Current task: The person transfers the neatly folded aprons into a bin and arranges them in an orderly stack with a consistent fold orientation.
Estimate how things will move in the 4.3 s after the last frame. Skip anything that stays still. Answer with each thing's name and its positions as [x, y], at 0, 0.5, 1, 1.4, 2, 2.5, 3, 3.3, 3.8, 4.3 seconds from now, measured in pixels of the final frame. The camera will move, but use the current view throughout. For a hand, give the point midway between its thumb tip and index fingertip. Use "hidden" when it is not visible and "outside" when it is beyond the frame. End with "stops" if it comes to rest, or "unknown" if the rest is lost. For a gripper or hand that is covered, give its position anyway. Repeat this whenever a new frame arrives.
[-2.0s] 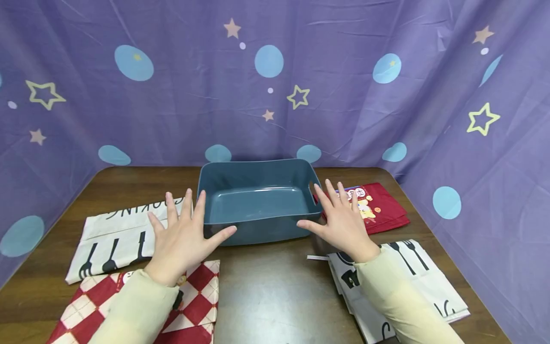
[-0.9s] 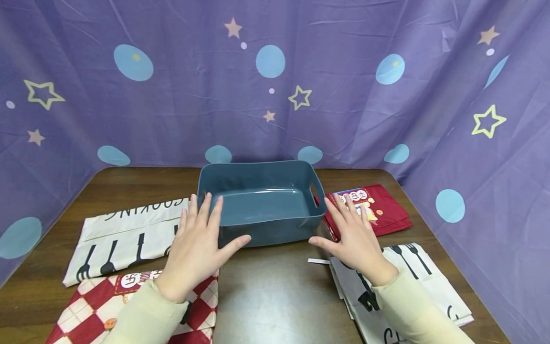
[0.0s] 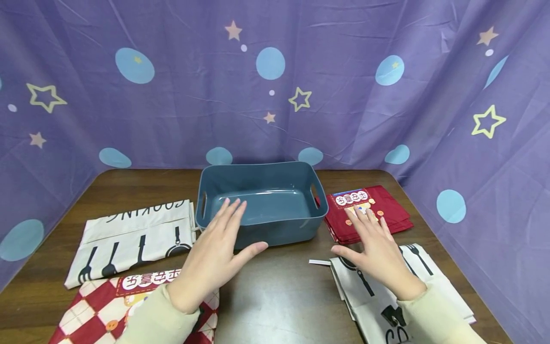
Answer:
left hand: [250, 223] [259, 226] [268, 231] [275, 233] [281, 236] [294, 247] [302, 251] [307, 254] [314, 259] [318, 261]
right hand: [333, 229] [343, 232] [353, 233] [359, 231] [363, 228] [367, 230] [370, 233] [370, 236] [374, 238] [379, 238]

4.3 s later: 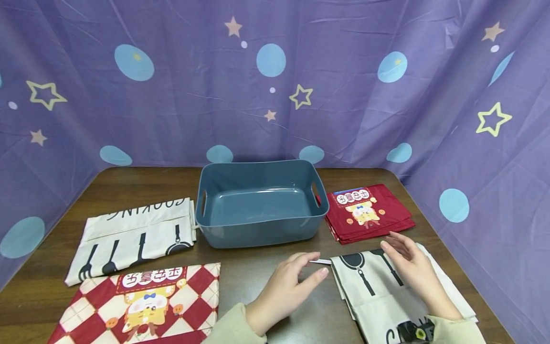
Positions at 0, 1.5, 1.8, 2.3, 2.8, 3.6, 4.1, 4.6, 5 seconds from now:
left hand: [318, 261] [322, 271] [324, 275] [326, 278] [329, 280] [330, 285] [335, 287] [338, 283] [327, 276]
right hand: [380, 237] [399, 243] [406, 244] [412, 244] [415, 245] [425, 249] [426, 249] [424, 251] [420, 257]

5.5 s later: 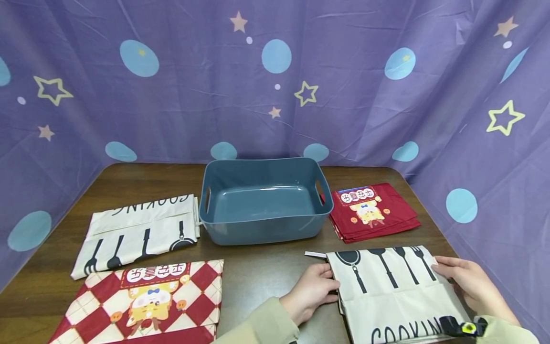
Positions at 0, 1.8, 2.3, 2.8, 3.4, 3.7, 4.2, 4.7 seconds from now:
white folded apron with black utensil print: [396, 290] [386, 285] [383, 282] [379, 277] [371, 271] [367, 266] [359, 261] [351, 256]
left hand: [334, 276] [334, 278] [331, 272] [327, 262] [319, 253] [312, 248] [304, 240] [297, 236]

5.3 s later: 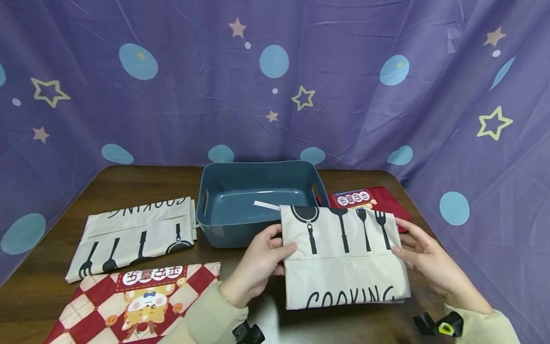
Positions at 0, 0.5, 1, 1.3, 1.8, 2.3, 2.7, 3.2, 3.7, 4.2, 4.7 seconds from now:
white folded apron with black utensil print: [344, 255] [338, 250] [333, 248] [332, 247] [326, 246] [320, 242] [317, 240] [312, 235] [307, 230] [303, 226] [302, 225]
left hand: [289, 235] [281, 229] [277, 228] [278, 230] [272, 234] [266, 231] [262, 231] [255, 225] [248, 219] [246, 215] [243, 213]
right hand: [383, 232] [378, 229] [372, 227] [370, 226] [366, 224] [362, 219] [359, 216] [355, 211] [351, 209] [349, 205] [348, 203]

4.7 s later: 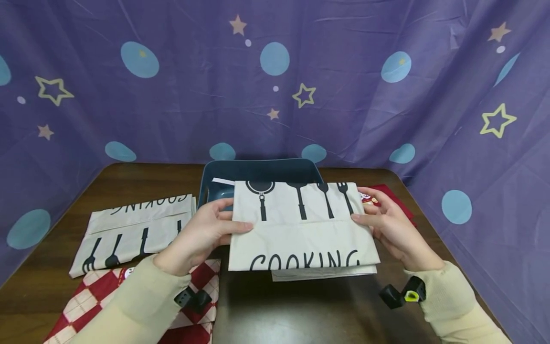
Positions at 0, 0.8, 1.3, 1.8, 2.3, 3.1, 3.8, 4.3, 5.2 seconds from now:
white folded apron with black utensil print: [301, 223] [296, 217] [290, 213] [286, 208] [284, 198] [280, 183] [274, 172] [270, 167] [262, 176]
left hand: [242, 211] [237, 205] [232, 203] [227, 197] [227, 187] [225, 172] [219, 161] [215, 157] [211, 162]
right hand: [348, 201] [343, 196] [338, 192] [334, 188] [334, 179] [330, 164] [322, 155] [314, 153] [301, 158]

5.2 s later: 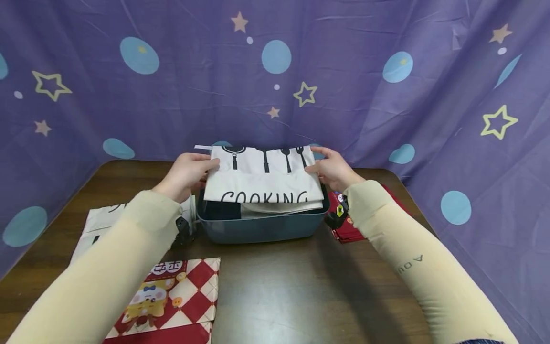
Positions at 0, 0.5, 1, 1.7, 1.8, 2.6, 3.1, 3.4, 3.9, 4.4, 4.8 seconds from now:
white folded apron with black utensil print: [263, 175] [265, 182] [259, 204] stops
left hand: [211, 160] [212, 165] [206, 166] [209, 167] [208, 167] [202, 168] [197, 177] [186, 179] [180, 191] [173, 196] [168, 201]
right hand: [302, 157] [302, 163] [302, 165] [300, 165] [298, 165] [287, 169] [279, 176] [276, 181] [267, 189] [254, 202] [248, 214]

